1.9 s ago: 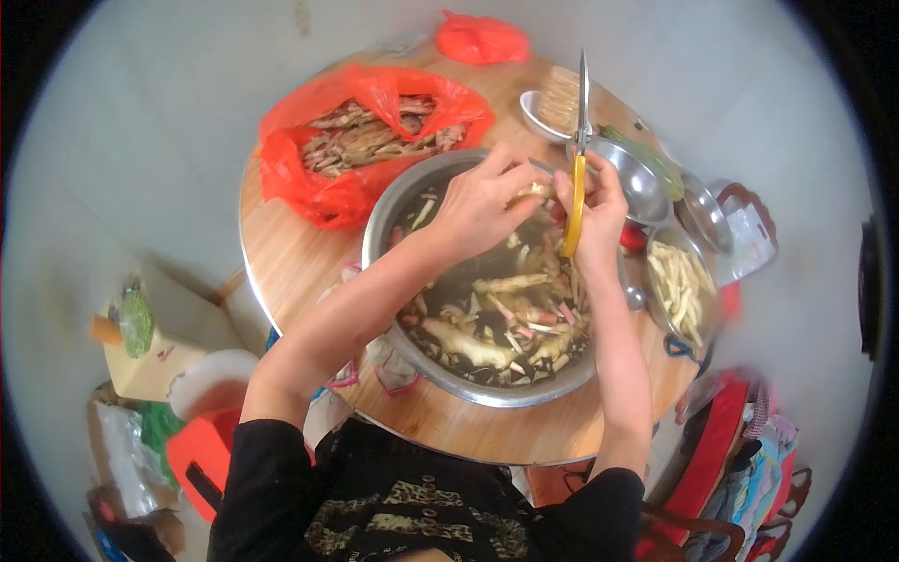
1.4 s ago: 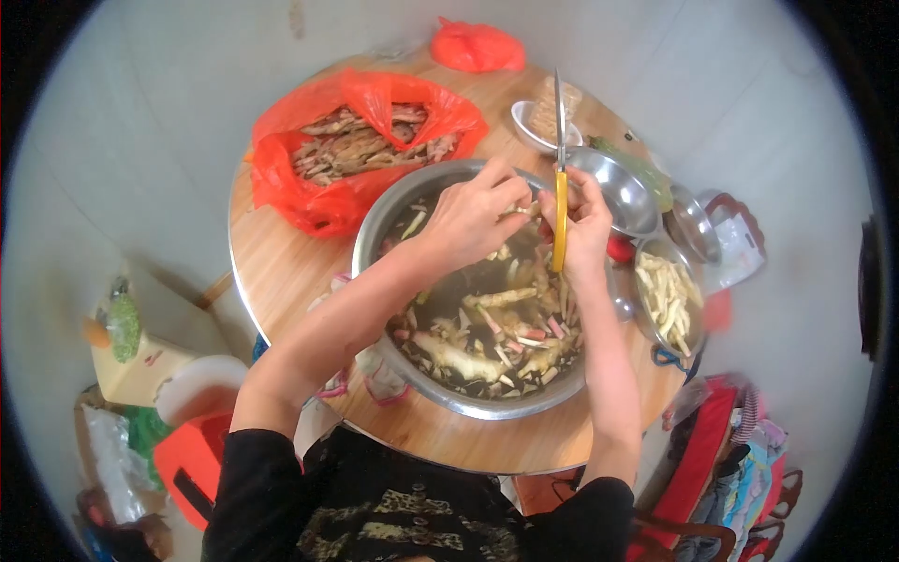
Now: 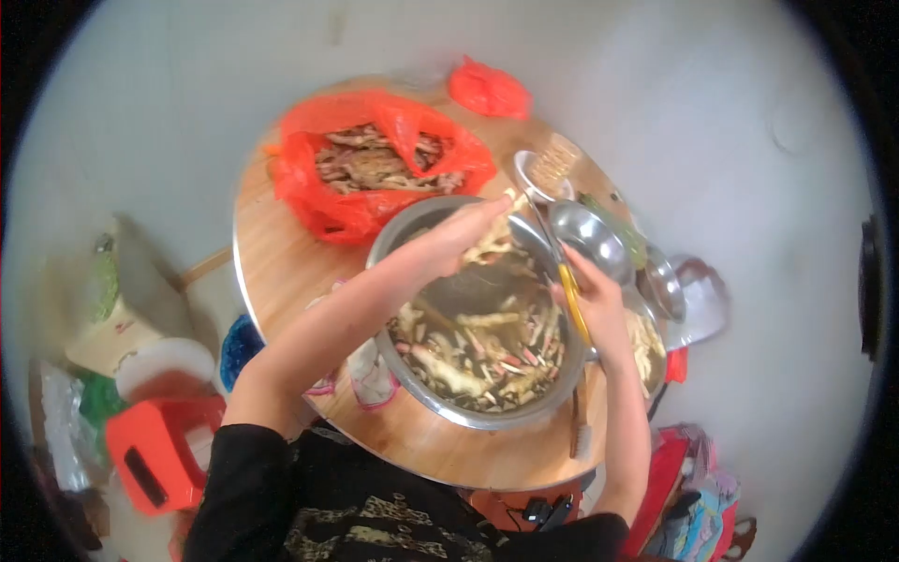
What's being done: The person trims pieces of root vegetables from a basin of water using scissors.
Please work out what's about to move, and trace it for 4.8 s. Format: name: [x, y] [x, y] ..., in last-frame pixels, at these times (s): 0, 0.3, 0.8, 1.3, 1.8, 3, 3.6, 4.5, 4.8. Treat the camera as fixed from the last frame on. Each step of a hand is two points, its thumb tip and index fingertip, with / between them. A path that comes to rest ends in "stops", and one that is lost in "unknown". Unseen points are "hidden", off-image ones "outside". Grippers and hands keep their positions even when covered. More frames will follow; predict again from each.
yellow-handled scissors: [563, 270] [557, 269] [551, 286] [540, 297] [552, 289] [552, 305] [507, 321] [508, 297] [502, 310]
peeled branching ginger root: [494, 232] [494, 224] [500, 227] [502, 234] [497, 225] [499, 226] [494, 213] [485, 189] [473, 193]
left hand: [505, 199]/[512, 220] [498, 192]/[512, 218] [491, 175]/[519, 222] [495, 181]/[523, 226] [498, 188]/[526, 226] [507, 196]/[523, 224] [500, 185]/[521, 216] [471, 169]/[508, 193] [456, 169]/[499, 190]
right hand: [552, 289]/[566, 247] [552, 292]/[562, 250] [549, 308]/[556, 265] [541, 323]/[546, 278] [548, 315]/[551, 276] [545, 333]/[552, 291] [520, 341]/[514, 300] [494, 324]/[510, 290] [489, 335]/[507, 293]

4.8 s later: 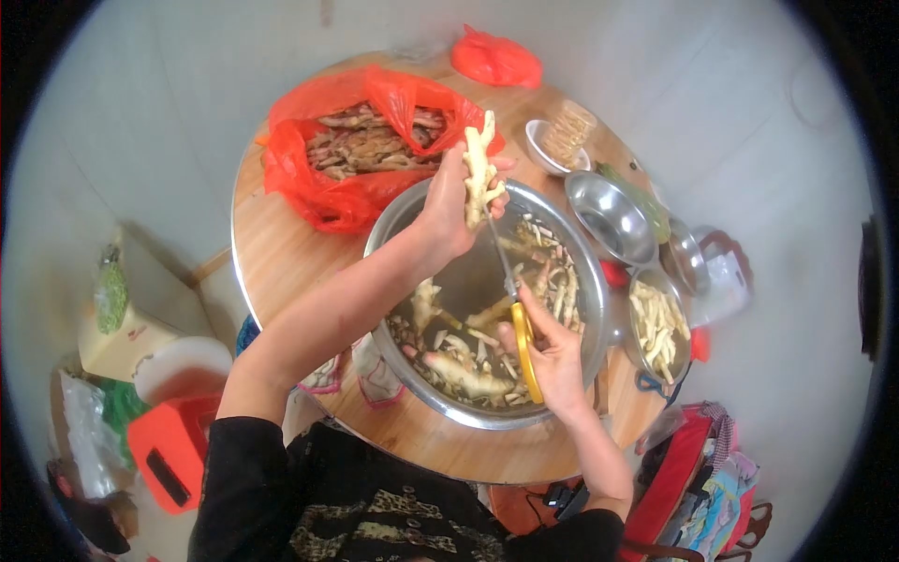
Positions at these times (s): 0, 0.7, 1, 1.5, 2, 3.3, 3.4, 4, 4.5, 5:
yellow-handled scissors: [515, 301] [508, 287] [512, 294] [538, 293] [538, 285] [524, 321] [541, 311] [528, 322] [531, 302] [521, 298]
peeled branching ginger root: [479, 169] [484, 172] [491, 171] [492, 171] [502, 174] [524, 197] [521, 197] [519, 197] [516, 196] [512, 179]
left hand: [458, 144]/[508, 165] [471, 150]/[516, 168] [479, 148]/[521, 173] [483, 141]/[526, 173] [493, 145]/[524, 168] [529, 196]/[538, 196] [523, 192]/[533, 193] [518, 181]/[535, 186] [514, 181]/[530, 186] [507, 163]/[521, 172]
right hand: [502, 329]/[521, 280] [499, 317]/[514, 266] [508, 328]/[517, 276] [538, 325]/[543, 270] [539, 318]/[541, 261] [539, 353]/[532, 299] [546, 341]/[550, 287] [544, 351]/[535, 300] [542, 331]/[540, 277] [537, 331]/[527, 272]

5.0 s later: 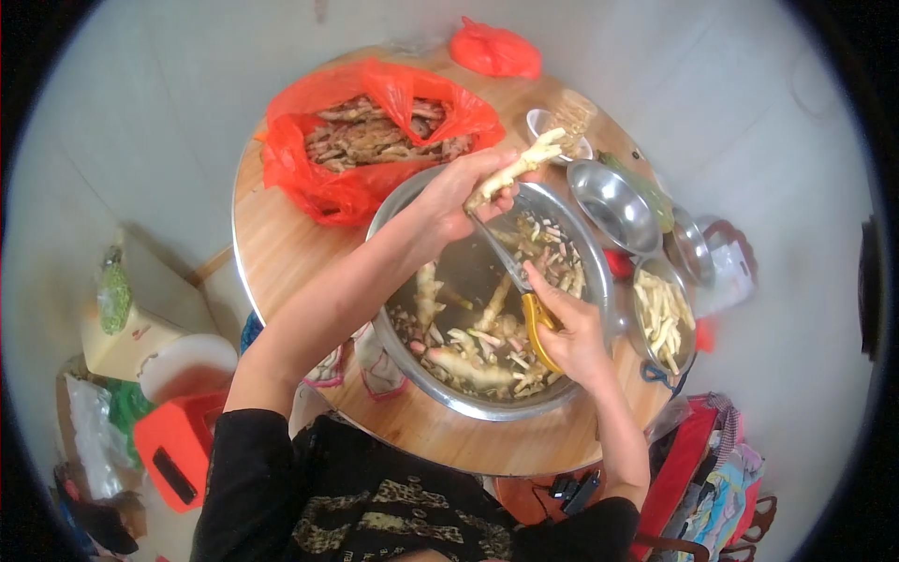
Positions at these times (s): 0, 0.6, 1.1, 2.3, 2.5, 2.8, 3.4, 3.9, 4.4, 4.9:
yellow-handled scissors: [525, 289] [520, 287] [507, 290] [519, 292] [531, 297] [547, 311] [622, 306] [593, 278] [574, 253] [563, 254]
peeled branching ginger root: [514, 169] [499, 155] [501, 163] [487, 144] [503, 188] [504, 219] [526, 208] [522, 199] [517, 187] [510, 181]
left hand: [509, 153]/[523, 161] [490, 142]/[505, 151] [495, 149]/[501, 152] [480, 135]/[487, 144] [506, 172]/[507, 184] [486, 231]/[488, 211] [527, 208]/[536, 204] [527, 185]/[543, 194] [514, 166]/[533, 173] [499, 156]/[524, 167]
right hand: [542, 322]/[530, 263] [534, 315]/[523, 258] [527, 324]/[514, 269] [532, 322]/[525, 264] [544, 328]/[536, 273] [564, 329]/[561, 290] [621, 341]/[637, 291] [581, 307]/[599, 265] [565, 289]/[590, 239] [552, 285]/[571, 237]

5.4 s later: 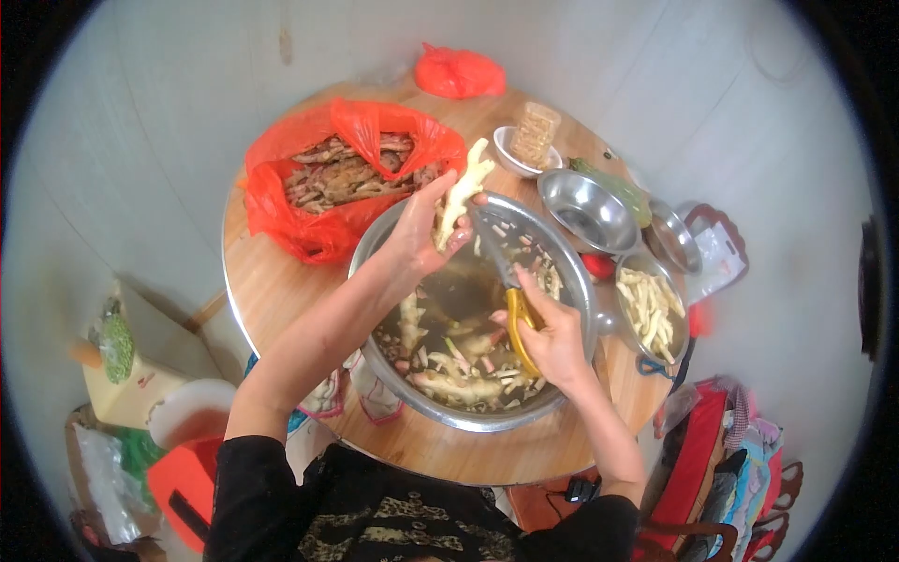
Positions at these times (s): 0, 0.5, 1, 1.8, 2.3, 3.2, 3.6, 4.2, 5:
yellow-handled scissors: [511, 287] [540, 278] [536, 286] [553, 267] [553, 233] [555, 235] [555, 238] [593, 233] [573, 300]
peeled branching ginger root: [464, 191] [474, 197] [472, 200] [489, 213] [485, 263] [518, 264] [508, 271] [530, 273] [510, 229]
left hand: [452, 174]/[474, 184] [465, 179]/[478, 196] [466, 188]/[478, 201] [485, 197]/[496, 201] [486, 276]/[468, 265] [524, 284]/[511, 273] [527, 264]/[512, 281] [521, 296]/[530, 277] [505, 254]/[506, 235]
right hand: [514, 313]/[517, 267] [536, 305]/[548, 258] [535, 311]/[546, 262] [536, 293]/[564, 254] [535, 251]/[557, 225] [539, 260]/[554, 228] [535, 267]/[553, 229] [566, 255]/[590, 226] [580, 325]/[578, 280]

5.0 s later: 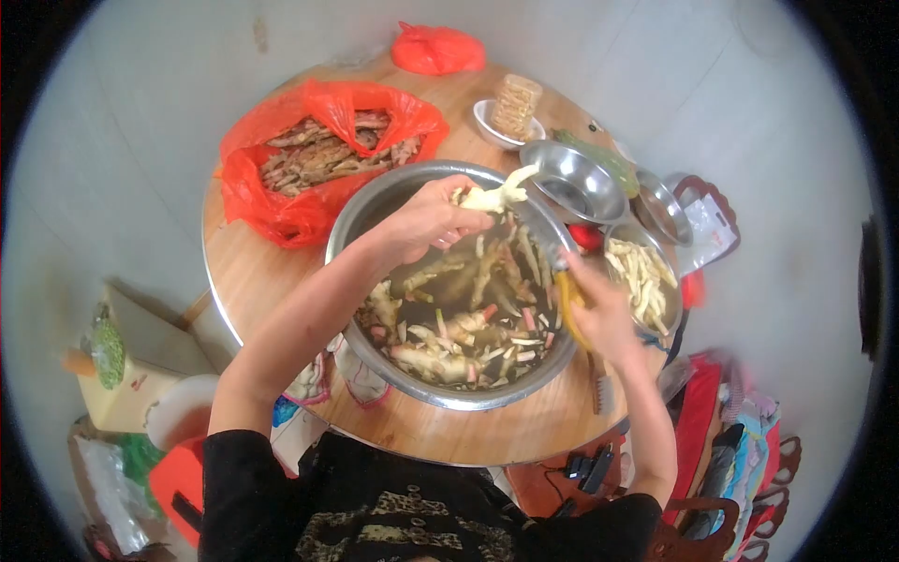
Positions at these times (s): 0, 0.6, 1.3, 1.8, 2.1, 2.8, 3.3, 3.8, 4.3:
yellow-handled scissors: [560, 270] [543, 283] [537, 277] [532, 278] [531, 274] [558, 261] [541, 265] [549, 250] [509, 270]
peeled branching ginger root: [490, 198] [487, 203] [486, 199] [486, 190] [489, 183] [494, 192] [495, 184] [485, 175] [457, 198]
left hand: [485, 225]/[487, 205] [482, 227]/[482, 207] [473, 214]/[470, 199] [467, 206]/[469, 188] [461, 209]/[471, 177] [485, 221]/[488, 199] [487, 210]/[498, 194] [481, 198]/[487, 193] [454, 188]/[459, 203]
right hand: [569, 297]/[564, 249] [555, 309]/[551, 259] [548, 299]/[545, 254] [534, 301]/[534, 264] [524, 300]/[531, 257] [549, 287]/[558, 245] [532, 295]/[544, 249] [523, 292]/[532, 249] [524, 294]/[519, 256]

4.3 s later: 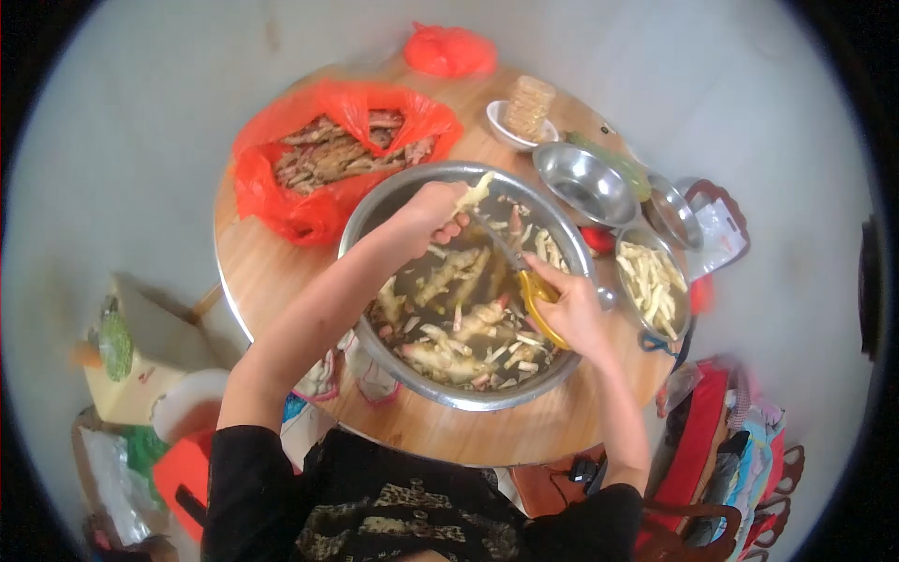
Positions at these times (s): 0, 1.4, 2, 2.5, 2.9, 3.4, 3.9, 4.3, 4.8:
yellow-handled scissors: [521, 271] [525, 269] [517, 265] [510, 266] [495, 270] [517, 295] [526, 284] [511, 287] [514, 287]
peeled branching ginger root: [471, 198] [475, 177] [478, 186] [473, 176] [468, 168] [455, 162] [484, 184] [493, 184] [496, 191]
left hand: [468, 188]/[473, 203] [458, 153]/[483, 161] [457, 164]/[492, 173] [455, 154]/[491, 159] [445, 143]/[477, 148] [464, 160]/[472, 155] [478, 173]/[501, 184] [485, 181]/[509, 190] [491, 199]/[508, 205]
right hand: [535, 296]/[531, 257] [513, 298]/[528, 250] [530, 295]/[523, 239] [507, 296]/[512, 244] [507, 296]/[507, 243] [516, 325]/[519, 273] [519, 319]/[523, 260] [515, 315]/[512, 263] [520, 315]/[511, 265]

